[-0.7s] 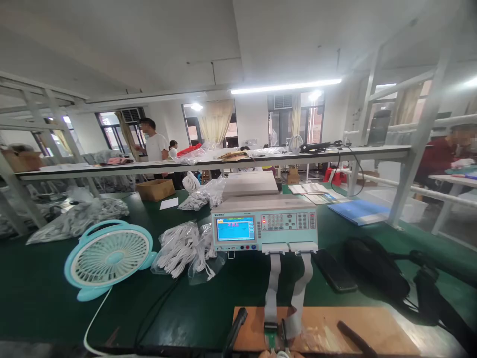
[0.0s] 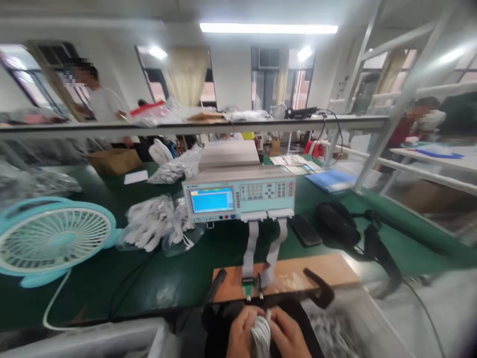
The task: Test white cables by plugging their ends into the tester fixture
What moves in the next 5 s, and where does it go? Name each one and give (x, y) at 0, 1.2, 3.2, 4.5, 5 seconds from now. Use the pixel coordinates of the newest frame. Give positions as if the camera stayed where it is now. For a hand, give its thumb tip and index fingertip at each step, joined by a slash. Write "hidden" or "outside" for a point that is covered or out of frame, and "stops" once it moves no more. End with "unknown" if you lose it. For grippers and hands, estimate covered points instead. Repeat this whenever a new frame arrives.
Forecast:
coiled white cable: (260, 336) (259, 334) (270, 339) hidden hidden
left hand: (257, 310)/(264, 319) (251, 307)/(255, 309) (255, 311)/(262, 326) (245, 248)/(250, 250) (247, 252)/(246, 254)
right hand: (266, 320)/(269, 330) (260, 300)/(264, 314) (272, 316)/(276, 330) unknown

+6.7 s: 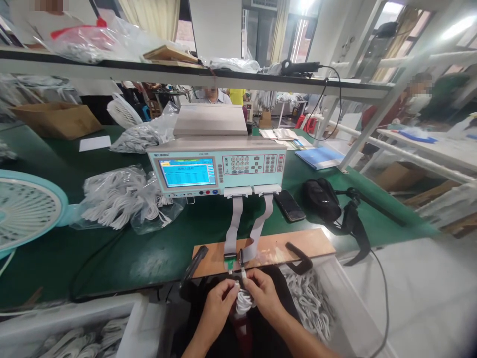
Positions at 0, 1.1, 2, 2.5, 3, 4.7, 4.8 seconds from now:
coiled white cable: hidden hidden hidden outside (165, 356) (248, 308) (246, 306)
left hand: (239, 286)/(240, 295) (233, 279)/(236, 288) outside outside (170, 313)/(177, 309) (244, 296)/(242, 301) (243, 292)/(244, 296)
right hand: (244, 279)/(246, 286) (242, 276)/(245, 285) (240, 278)/(238, 274) (239, 278)/(237, 274) (241, 271)/(239, 283) (249, 293)/(250, 295) (249, 288)/(249, 292)

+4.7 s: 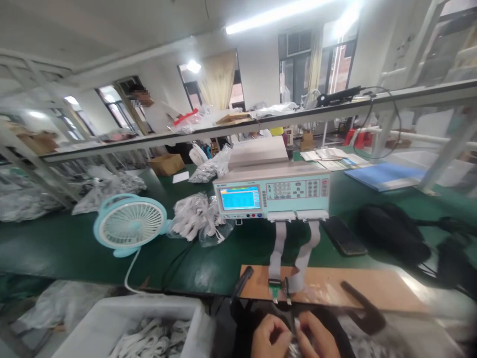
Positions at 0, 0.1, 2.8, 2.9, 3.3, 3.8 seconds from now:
coiled white cable: (294, 349) (292, 345) (289, 335) (290, 334) (288, 333) hidden
coiled white cable: hidden hidden hidden hidden (276, 340) outside
right hand: (295, 328)/(296, 333) (294, 323)/(295, 329) (286, 303)/(282, 309) (286, 304)/(283, 309) (285, 310)/(286, 321) outside

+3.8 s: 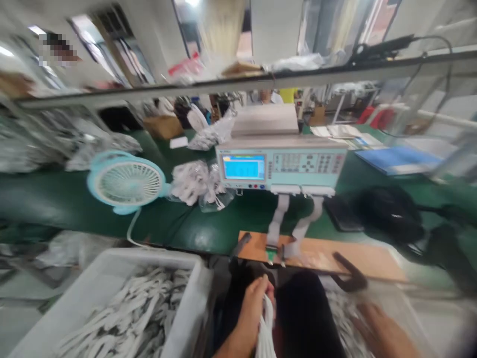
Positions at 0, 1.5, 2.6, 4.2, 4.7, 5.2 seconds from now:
coiled white cable: (266, 326) (282, 310) (284, 293) hidden hidden (284, 305)
coiled white cable: hidden hidden hidden outside (238, 306) (249, 320)
left hand: (268, 276)/(270, 293) (280, 291)/(280, 295) (273, 268)/(276, 278) outside (241, 300)/(243, 282) unknown
right hand: (349, 317)/(352, 316) (285, 292)/(283, 297) (283, 266)/(283, 277) unknown

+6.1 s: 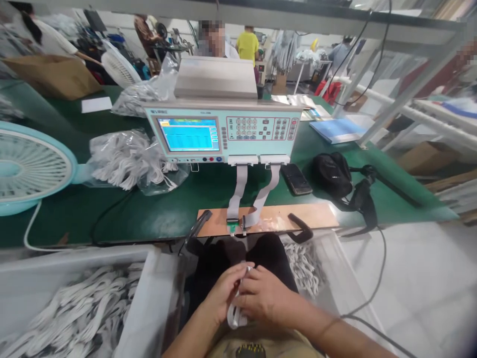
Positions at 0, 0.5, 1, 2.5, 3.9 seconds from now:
coiled white cable: (236, 307) (243, 319) (245, 265) (235, 258) (237, 255)
left hand: (249, 270)/(253, 267) (244, 322)/(246, 314) (242, 251)/(243, 255) (233, 240)/(239, 247) (229, 237)/(233, 245)
right hand: (239, 309)/(235, 306) (251, 311)/(247, 311) (246, 243)/(242, 251) (241, 236)/(238, 242) (244, 234)/(241, 242)

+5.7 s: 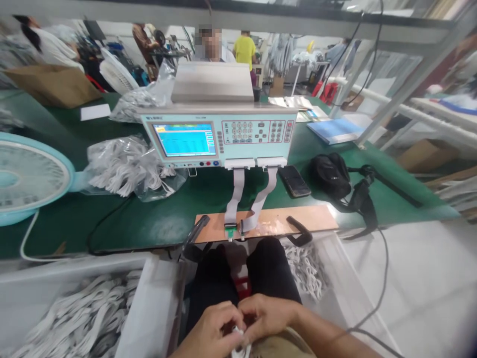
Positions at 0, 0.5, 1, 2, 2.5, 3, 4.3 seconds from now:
coiled white cable: (240, 345) (243, 268) (244, 264) (240, 259) (238, 260) (239, 260) hidden
coiled white cable: hidden hidden hidden hidden outside outside (245, 291)
left hand: (238, 338)/(245, 337) (238, 267)/(242, 264) (237, 251)/(241, 258) (197, 259)/(209, 264) (122, 352)/(116, 357) (36, 357)/(44, 352) (242, 265)/(241, 267)
right hand: (242, 357)/(243, 336) (243, 248)/(244, 255) (240, 243)/(242, 250) (240, 243)/(239, 242) (238, 246)/(238, 240) (239, 244)/(238, 241) (249, 278)/(243, 278)

